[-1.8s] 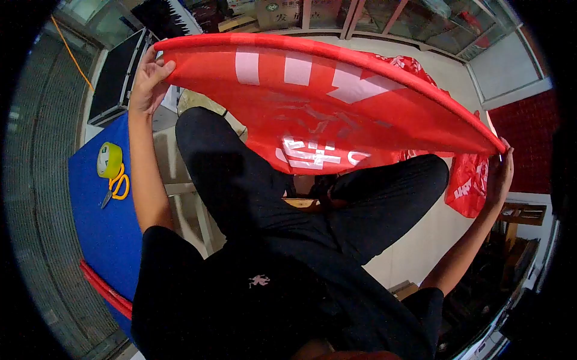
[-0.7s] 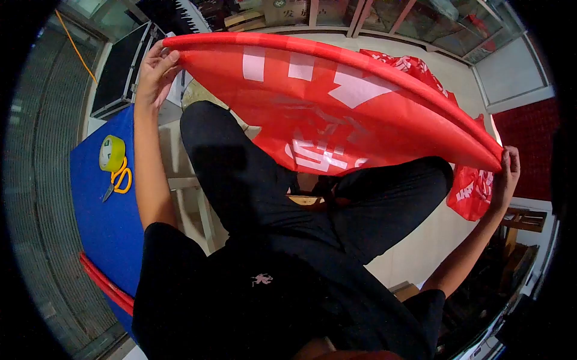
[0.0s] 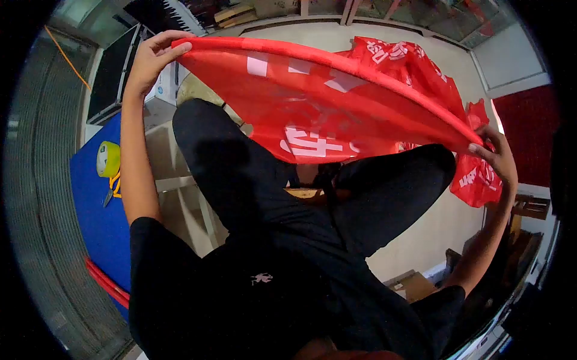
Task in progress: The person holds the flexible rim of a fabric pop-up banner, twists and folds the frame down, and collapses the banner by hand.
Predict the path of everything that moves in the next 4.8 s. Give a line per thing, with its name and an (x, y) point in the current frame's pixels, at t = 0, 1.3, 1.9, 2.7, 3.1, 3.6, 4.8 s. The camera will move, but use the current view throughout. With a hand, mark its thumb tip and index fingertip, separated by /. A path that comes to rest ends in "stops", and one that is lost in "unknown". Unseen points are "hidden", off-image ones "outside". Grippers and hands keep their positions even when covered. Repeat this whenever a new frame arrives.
red fabric banner with white characters: (325, 97) (343, 114) (330, 104) stops
left hand: (188, 47)/(192, 39) (313, 90)/(320, 79) (328, 65)/(327, 58) (334, 77)/(336, 65) (329, 76)/(331, 66) (332, 77)/(334, 68) (330, 74)/(328, 66)
right hand: (473, 149)/(475, 138) (394, 103)/(393, 89) (387, 89)/(388, 79) (383, 89)/(381, 76) stops

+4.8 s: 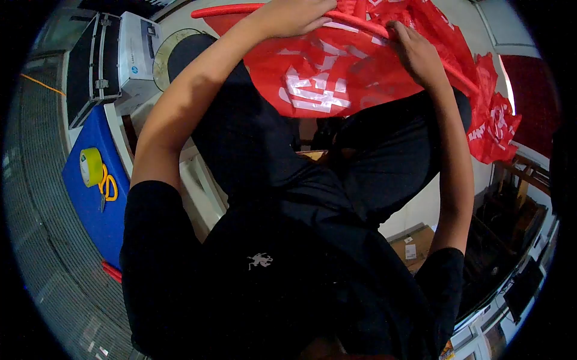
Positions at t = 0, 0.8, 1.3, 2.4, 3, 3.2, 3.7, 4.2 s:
left hand: (330, 21)/(325, 10) (328, 22)/(328, 9) (321, 22)/(322, 9) (323, 29)/(323, 12) (324, 33)/(327, 20) (322, 37)/(328, 21) (327, 34)/(329, 19) (322, 37)/(327, 24)
right hand: (397, 40)/(394, 26) (393, 45)/(392, 30) (393, 43)/(391, 27) (388, 46)/(390, 38) (384, 49)/(386, 37) stops

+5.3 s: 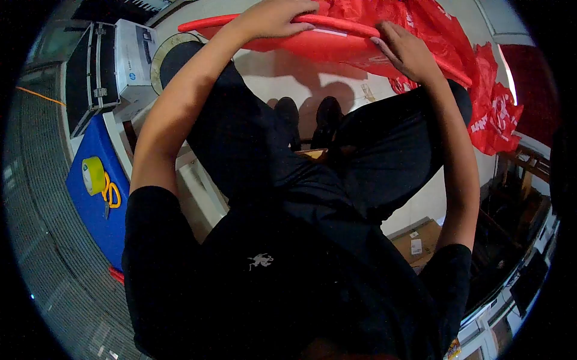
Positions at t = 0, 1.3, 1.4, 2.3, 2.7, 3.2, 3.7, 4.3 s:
red fabric banner with white characters: (334, 36) (342, 28) (341, 27) (342, 25) (353, 25) (345, 19) outside outside
left hand: (313, 28)/(317, 14) (308, 25)/(308, 13) (305, 25)/(305, 15) (299, 25)/(301, 12) (303, 26)/(305, 10) (277, 11)/outside outside outside
right hand: (380, 41)/(381, 28) (384, 38)/(386, 28) (384, 40)/(385, 30) (384, 43)/(381, 28) (385, 45)/(384, 30) (384, 43)/(386, 27) (452, 49)/(459, 40) (478, 52)/(473, 49)

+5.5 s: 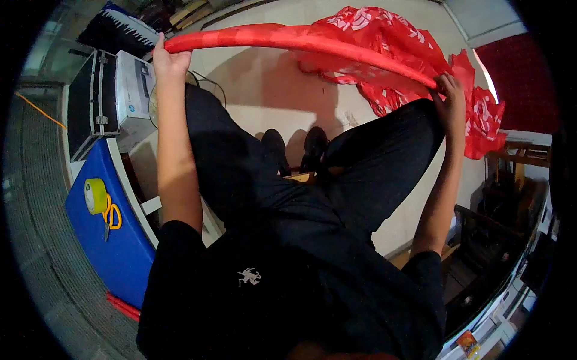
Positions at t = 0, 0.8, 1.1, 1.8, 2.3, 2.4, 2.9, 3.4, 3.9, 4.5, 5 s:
red fabric banner with white characters: (311, 45) (298, 71) (312, 63) (314, 45) (311, 38) (313, 38) (316, 38) (315, 32) (315, 34) (319, 34) (321, 35)
left hand: (162, 34)/(172, 32) (147, 46)/(154, 44) (155, 32)/(156, 33) (227, 42)/(246, 21) (254, 32)/(257, 16) (255, 33)/(258, 16) (269, 32)/(275, 16) (279, 23)/(280, 9) (282, 27)/(284, 10) (283, 29)/(289, 15) (284, 33)/(288, 21)
right hand: (432, 91)/(437, 80) (404, 134)/(405, 119) (422, 122)/(425, 110) (440, 81)/(441, 69) (409, 59)/(410, 45) (410, 56)/(410, 42) (401, 55)/(400, 33) (385, 39)/(384, 22) (370, 33)/(366, 18) (368, 37)/(367, 22) (369, 34)/(368, 23)

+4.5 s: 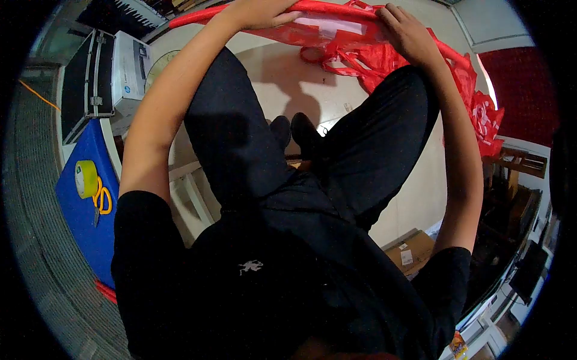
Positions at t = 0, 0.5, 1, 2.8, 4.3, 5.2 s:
red fabric banner with white characters: (332, 20) (333, 22) (340, 22) (345, 4) (333, 14) (306, 31)
left hand: (296, 12)/outside (296, 16)/(300, 5) (291, 15)/(303, 1) outside (203, 35)/(212, 14) (183, 36)/(186, 20)
right hand: (381, 29)/(382, 14) (382, 26)/(382, 15) (384, 28)/(377, 13) (486, 46)/(480, 27) (456, 74)/(455, 58) (410, 29)/(411, 14)

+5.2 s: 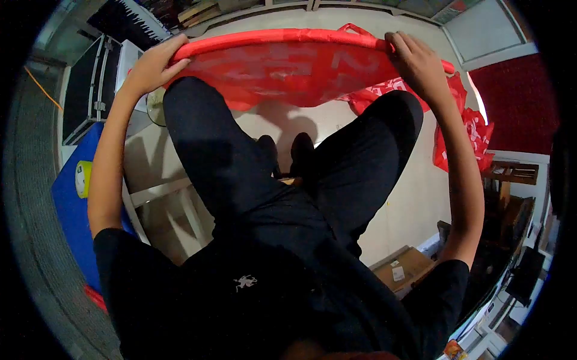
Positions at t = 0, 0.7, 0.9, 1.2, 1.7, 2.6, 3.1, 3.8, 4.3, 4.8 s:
red fabric banner with white characters: (293, 58) (257, 52) (254, 50) (250, 38) (216, 41) (239, 80) (246, 88) (262, 120) (277, 141) (294, 138)
left hand: (184, 58)/(187, 42) (136, 68)/(141, 50) (118, 73)/(119, 55) (73, 63)/(71, 45) (48, 91)/(46, 75) (81, 107)/(83, 89) (113, 130)/(114, 112) (142, 154)/(146, 136) (140, 174)/(148, 175) (144, 164)/(151, 163)
right hand: (389, 52)/(390, 38) (367, 36)/(364, 15) (390, 32)/(391, 17) (420, 9)/outside outside (403, 84)/(367, 84) (404, 78)/(402, 76) (427, 119)/(427, 117) (429, 139)/(424, 142) (435, 143)/(432, 135)

